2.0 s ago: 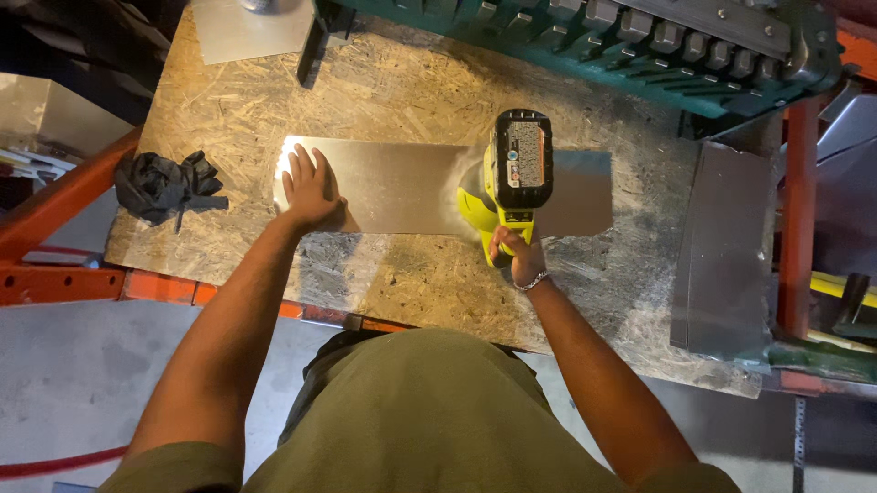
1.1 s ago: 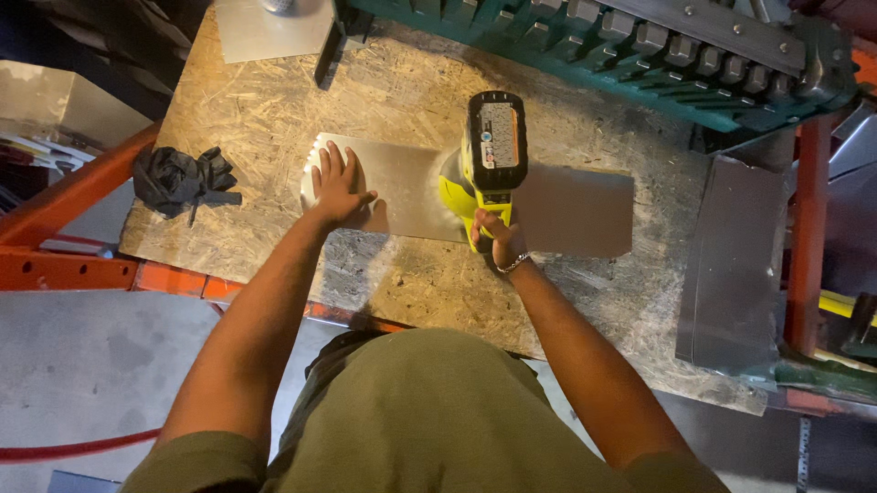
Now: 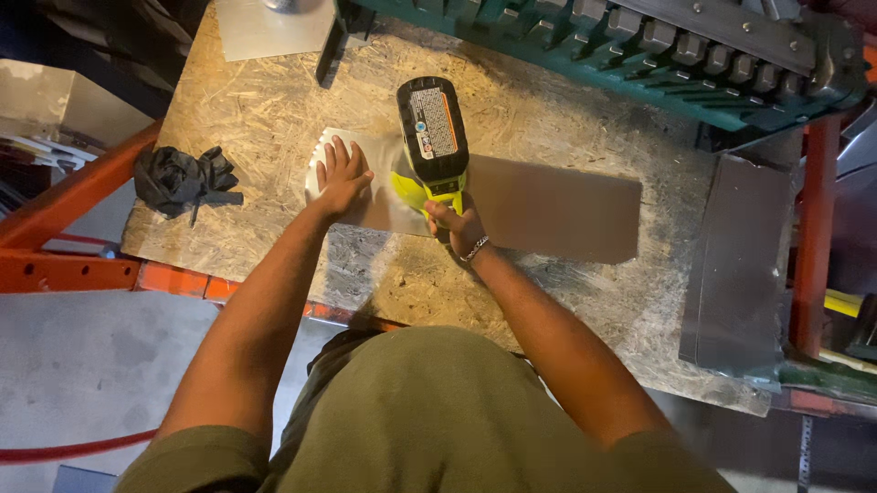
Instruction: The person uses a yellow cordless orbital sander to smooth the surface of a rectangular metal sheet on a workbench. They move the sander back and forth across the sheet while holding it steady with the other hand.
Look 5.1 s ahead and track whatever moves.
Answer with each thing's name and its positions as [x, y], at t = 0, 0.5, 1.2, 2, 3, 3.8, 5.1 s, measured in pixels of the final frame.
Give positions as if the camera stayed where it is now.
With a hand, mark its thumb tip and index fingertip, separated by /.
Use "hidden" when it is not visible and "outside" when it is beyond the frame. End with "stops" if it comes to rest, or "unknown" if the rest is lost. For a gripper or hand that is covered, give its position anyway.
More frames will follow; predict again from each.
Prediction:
yellow cordless orbital sander: [430, 155] [425, 161] [482, 172] [595, 183] [646, 215] [590, 195] [495, 175]
left hand: [377, 172]/[356, 142] [373, 167]/[350, 138] [373, 184]/[348, 138] [380, 191]/[345, 136] [379, 190]/[343, 136] [382, 190]/[346, 137] [404, 198]/[375, 144]
right hand: [423, 200]/[425, 205] [420, 207]/[429, 229] [475, 214]/[487, 220] [588, 213]/[569, 232] [630, 244]/[613, 259] [579, 231]/[567, 246] [489, 211]/[488, 234]

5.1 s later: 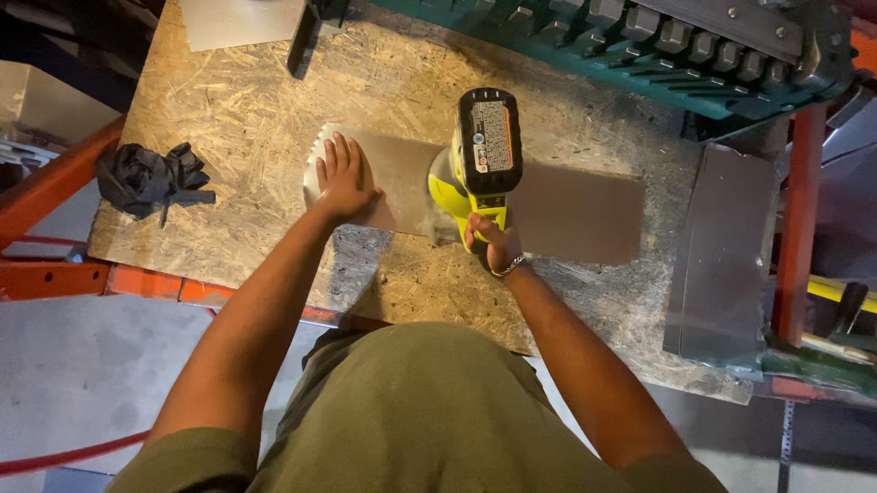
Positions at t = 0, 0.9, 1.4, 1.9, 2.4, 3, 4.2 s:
yellow cordless orbital sander: [476, 170] [460, 160] [449, 171] [436, 160] [446, 175] [422, 146] [343, 121]
left hand: [384, 193]/[353, 138] [373, 187]/[352, 151] [373, 180]/[351, 144] [463, 198]/[452, 203] [457, 225]/[445, 220] [427, 208]/[417, 200] [351, 165]/[342, 169]
right hand: [470, 207]/[470, 230] [448, 198]/[454, 216] [438, 216]/[465, 207] [433, 213]/[429, 200] [477, 209]/[508, 190] [527, 226]/[562, 190] [524, 221]/[562, 188]

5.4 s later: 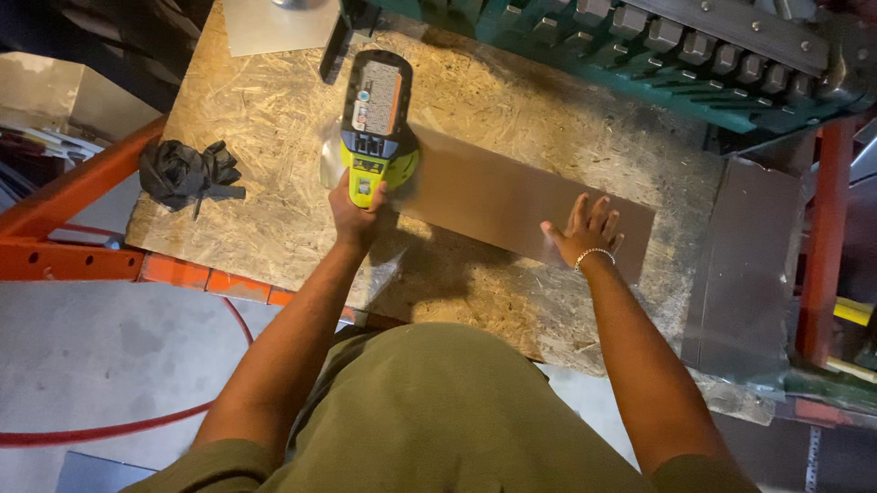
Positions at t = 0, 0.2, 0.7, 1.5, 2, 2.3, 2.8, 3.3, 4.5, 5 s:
yellow cordless orbital sander: [374, 131] [362, 129] [353, 133] [437, 154] [474, 168] [454, 155] [386, 122] [348, 113] [452, 141] [504, 154]
left hand: [389, 182]/[374, 183] [377, 178]/[364, 182] [354, 182]/[343, 187] [433, 210]/[419, 203] [459, 220]/[451, 211] [443, 208]/[434, 196] [388, 172]/[377, 171] [357, 159]/[345, 165] [449, 192]/[437, 189] [494, 206]/[484, 196]

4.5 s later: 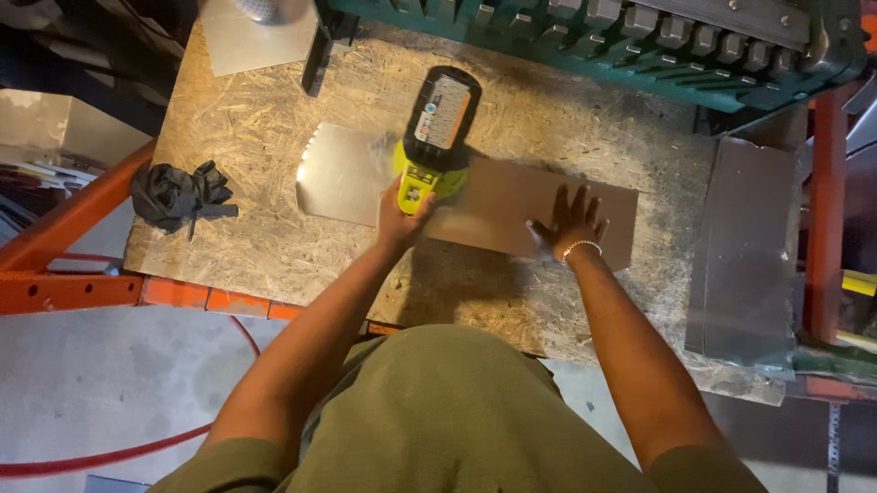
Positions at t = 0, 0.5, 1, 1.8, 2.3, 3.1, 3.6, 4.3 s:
yellow cordless orbital sander: [434, 142] [487, 152] [521, 156] [468, 147] [375, 131] [323, 131] [333, 140] [346, 147]
left hand: [435, 193]/[424, 191] [482, 204]/[472, 195] [511, 209]/[499, 203] [458, 200]/[447, 190] [377, 181]/[365, 181] [329, 176]/[318, 180] [340, 186]/[329, 194] [351, 196]/[339, 201]
right hand: [531, 223]/[562, 185] [536, 229]/[576, 180] [539, 246]/[578, 187] stops

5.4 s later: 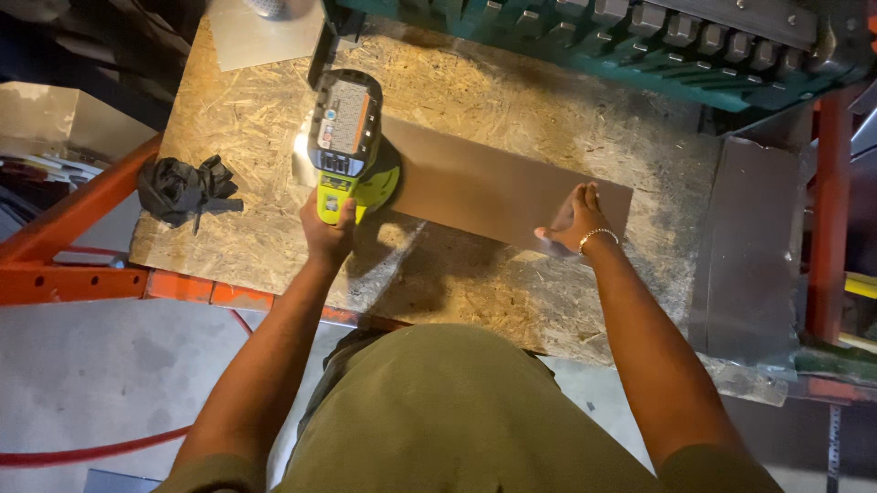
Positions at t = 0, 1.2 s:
yellow cordless orbital sander: [351, 148] [462, 168]
left hand: [356, 198]/[343, 202] [449, 222]/[441, 211]

